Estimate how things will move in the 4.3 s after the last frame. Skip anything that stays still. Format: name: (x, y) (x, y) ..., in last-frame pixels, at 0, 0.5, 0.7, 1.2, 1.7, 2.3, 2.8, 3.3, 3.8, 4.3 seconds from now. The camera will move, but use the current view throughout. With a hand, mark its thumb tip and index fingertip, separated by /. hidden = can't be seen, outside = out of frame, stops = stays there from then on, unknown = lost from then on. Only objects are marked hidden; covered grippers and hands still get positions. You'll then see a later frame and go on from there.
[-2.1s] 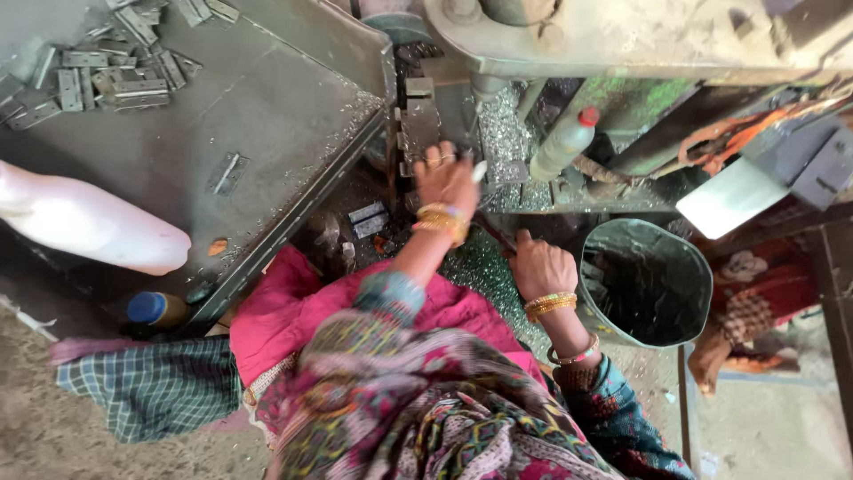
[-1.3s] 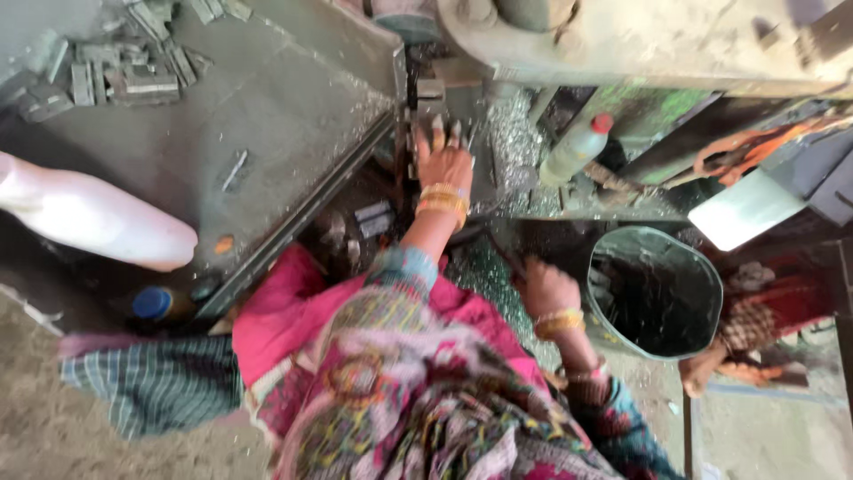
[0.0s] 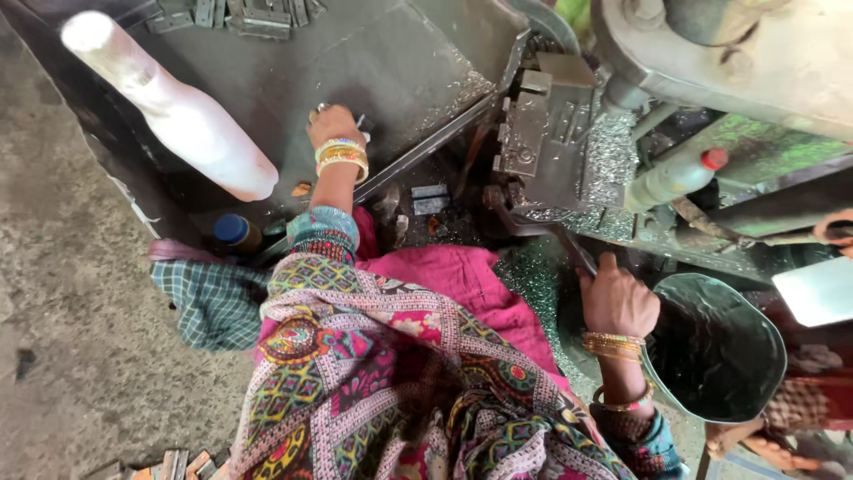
dark metal lever handle: (570, 245) (570, 251) (570, 252) (566, 249) (569, 243) (555, 264) (545, 272) (567, 235) (568, 238) (553, 264)
small steel hinge: (341, 120) (361, 132) (358, 138) (499, 140) hidden hidden hidden hidden hidden hidden
left hand: (359, 140)/(339, 124) (379, 157)/(352, 125) (366, 152)/(344, 130) (495, 141)/(493, 124) (548, 175)/(542, 164) (548, 160)/(545, 146) (550, 148)/(551, 123) (543, 212)/(546, 194) (541, 197)/(541, 180) (555, 170)/(550, 153)
right hand: (580, 272)/(606, 277) (579, 279)/(602, 276) (578, 278)/(603, 278) (575, 275)/(599, 275) (582, 275)/(599, 273) (557, 296)/(573, 297) (551, 301)/(561, 292) (582, 264)/(602, 255) (583, 265)/(605, 254) (558, 299)/(572, 300)

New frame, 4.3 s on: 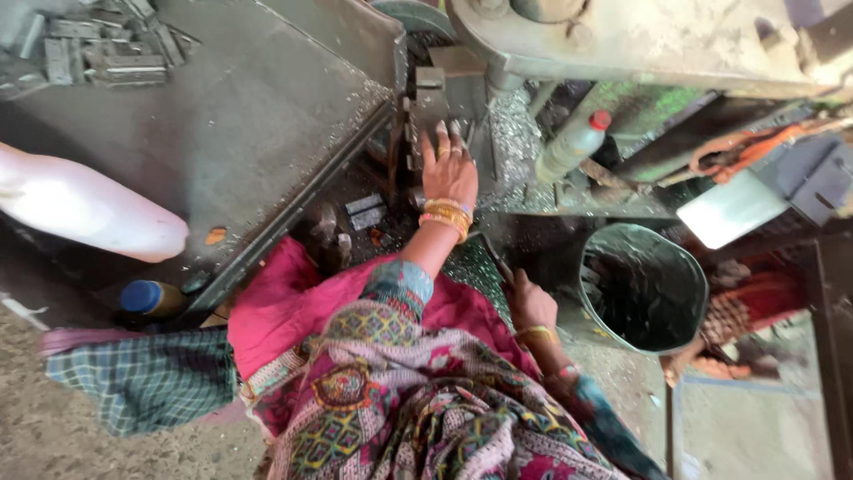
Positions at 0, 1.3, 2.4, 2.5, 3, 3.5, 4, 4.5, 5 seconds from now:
dark metal lever handle: (492, 253) (515, 255) (518, 218) (509, 215) (508, 229) (511, 223) (502, 207) (503, 211) (504, 261)
left hand: (470, 165)/(462, 149) (432, 135)/(426, 123) (285, 91)/(242, 65) (318, 115)/(278, 90) (284, 160)/(297, 137) (305, 165)/(298, 145) (464, 174)/(466, 173) (474, 174)/(470, 158) (472, 154)/(465, 146)
right hand: (504, 287)/(517, 284) (529, 269)/(544, 253) (552, 229)/(565, 242) (535, 217)/(550, 223) (532, 232)/(545, 238) (530, 227)/(546, 234) (519, 220)/(531, 225) (516, 222)/(530, 223) (511, 285)/(527, 278)

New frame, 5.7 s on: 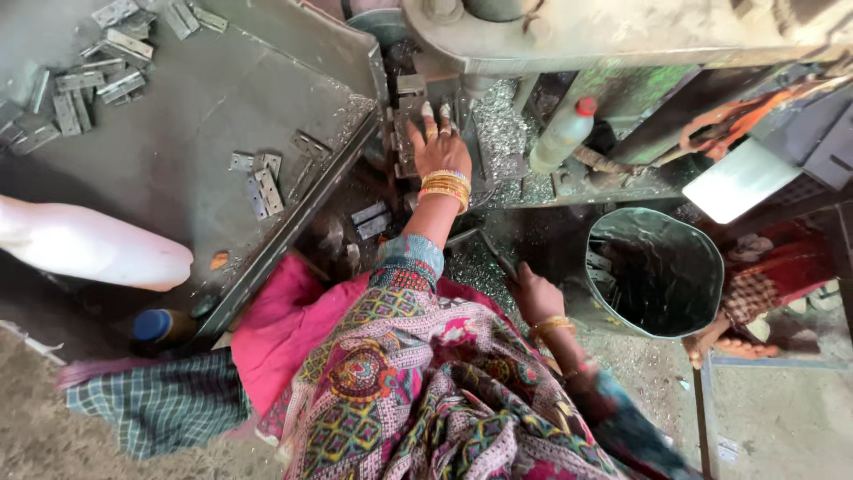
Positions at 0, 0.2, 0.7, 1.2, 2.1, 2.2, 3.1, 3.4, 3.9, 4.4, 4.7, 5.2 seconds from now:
dark metal lever handle: (494, 253) (496, 244) (498, 243) (496, 214) (499, 258) (500, 240) (501, 241) (493, 255) (495, 226) (492, 223) (489, 218) (495, 230)
small steel hinge: (268, 191) (268, 191) (268, 191) (268, 191) (268, 191) (268, 191) (268, 191) (268, 191) (261, 178) (435, 160) hidden hidden
left hand: (454, 137)/(448, 120) (453, 139)/(451, 122) (458, 146)/(449, 126) (469, 155)/(465, 149) (449, 158)/(448, 143) (447, 163)/(445, 152) (449, 144)/(444, 126) (448, 143)/(443, 123) (272, 179)/(268, 175) (449, 167)/(448, 169) (458, 158)/(452, 134) (457, 153)/(450, 152)
right hand: (507, 274)/(523, 268) (504, 269)/(520, 266) (518, 270)/(530, 263) (519, 225)/(527, 217) (518, 281)/(531, 274) (519, 278)/(534, 273) (514, 268)/(528, 264) (501, 283)/(515, 273) (511, 240)/(531, 228) (503, 239)/(523, 228) (502, 241)/(522, 231) (510, 255)/(527, 247)

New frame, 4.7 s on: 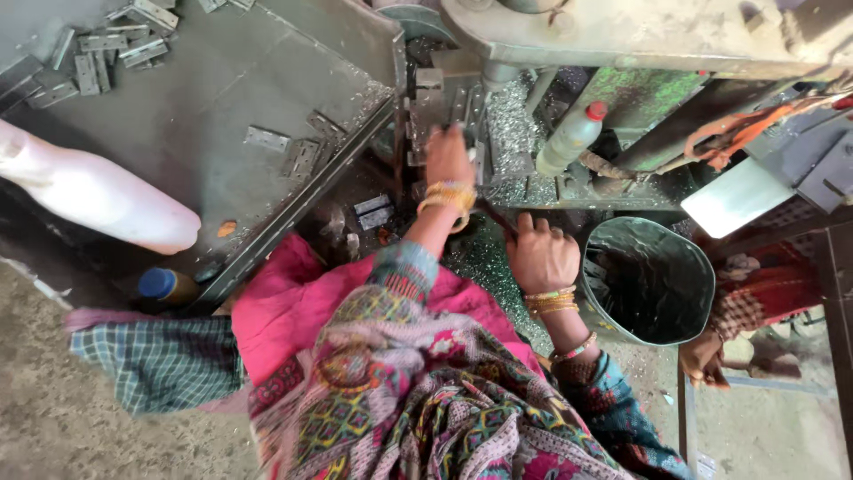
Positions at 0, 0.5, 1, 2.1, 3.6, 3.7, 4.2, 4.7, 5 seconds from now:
dark metal lever handle: (496, 217) (501, 231) (498, 244) (500, 244) (498, 221) (497, 221) (497, 245) (495, 244) (494, 252)
left hand: (469, 157)/(464, 133) (468, 152)/(460, 151) (468, 158)/(461, 155) (460, 149)/(459, 138) (478, 160)/(473, 150) (464, 178)/(461, 165) (469, 150)/(460, 133) (463, 152)/(456, 142) (464, 151)/(457, 139)
right hand: (507, 241)/(528, 233) (514, 256)/(532, 249) (515, 277)/(525, 267) (512, 270)/(527, 267) (529, 240)/(531, 231) (530, 240)/(531, 234) (516, 270)/(522, 266) (505, 274)/(517, 267) (501, 276)/(513, 269)

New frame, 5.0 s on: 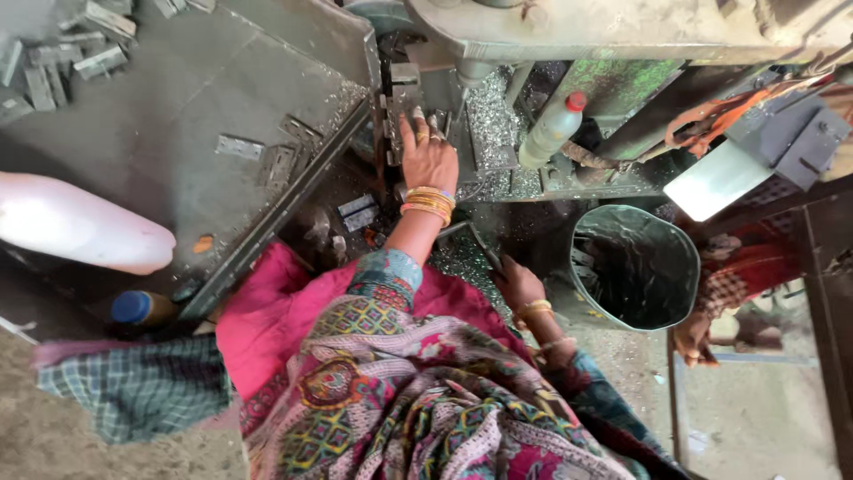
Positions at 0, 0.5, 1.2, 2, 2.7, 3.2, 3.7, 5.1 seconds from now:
dark metal lever handle: (485, 248) (485, 254) (497, 238) (498, 224) (501, 224) (496, 222) (492, 222) (490, 244)
left hand: (450, 147)/(443, 136) (441, 145)/(438, 126) (363, 153)/(360, 147) (280, 171)/(260, 157) (286, 181)/(272, 175) (454, 154)/(462, 138) (461, 151)/(448, 133) (450, 127)/(447, 110)
right hand: (493, 271)/(505, 264) (486, 278)/(499, 266) (509, 272)/(530, 259) (509, 244)/(530, 237) (513, 248)/(531, 239) (517, 240)/(524, 233) (510, 247)/(519, 238) (494, 273)/(508, 268)

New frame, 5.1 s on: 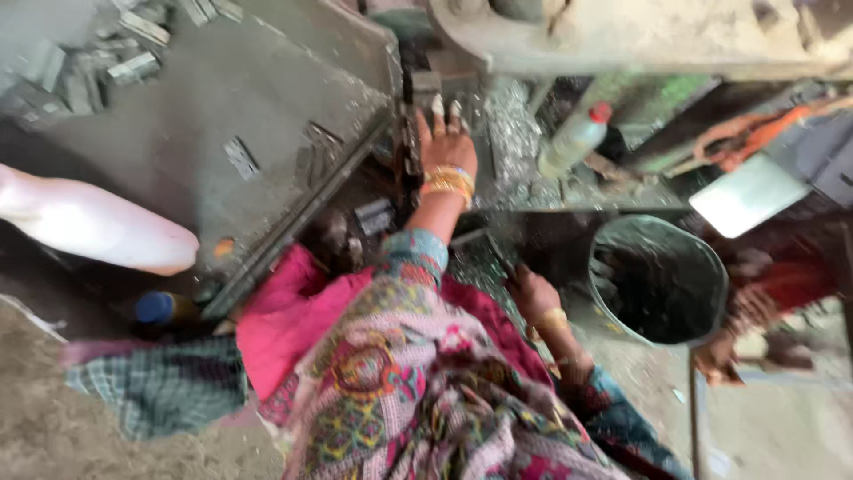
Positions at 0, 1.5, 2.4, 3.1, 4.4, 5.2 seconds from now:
dark metal lever handle: (500, 253) (502, 256) (511, 247) (508, 250) hidden (494, 222)
small steel hinge: (311, 165) (311, 165) (311, 165) (311, 165) (515, 213) (456, 154)
left hand: (461, 136)/(458, 119) (471, 159)/(462, 141) (467, 139)/(462, 117) (445, 141)/(439, 121) (501, 218)/(505, 205) (476, 174)/(453, 155)
right hand: (503, 283)/(517, 278) (515, 282)/(528, 275) (515, 266)/(530, 260) (511, 279)/(525, 270) (524, 221)/(517, 217) (512, 238)/(531, 230)

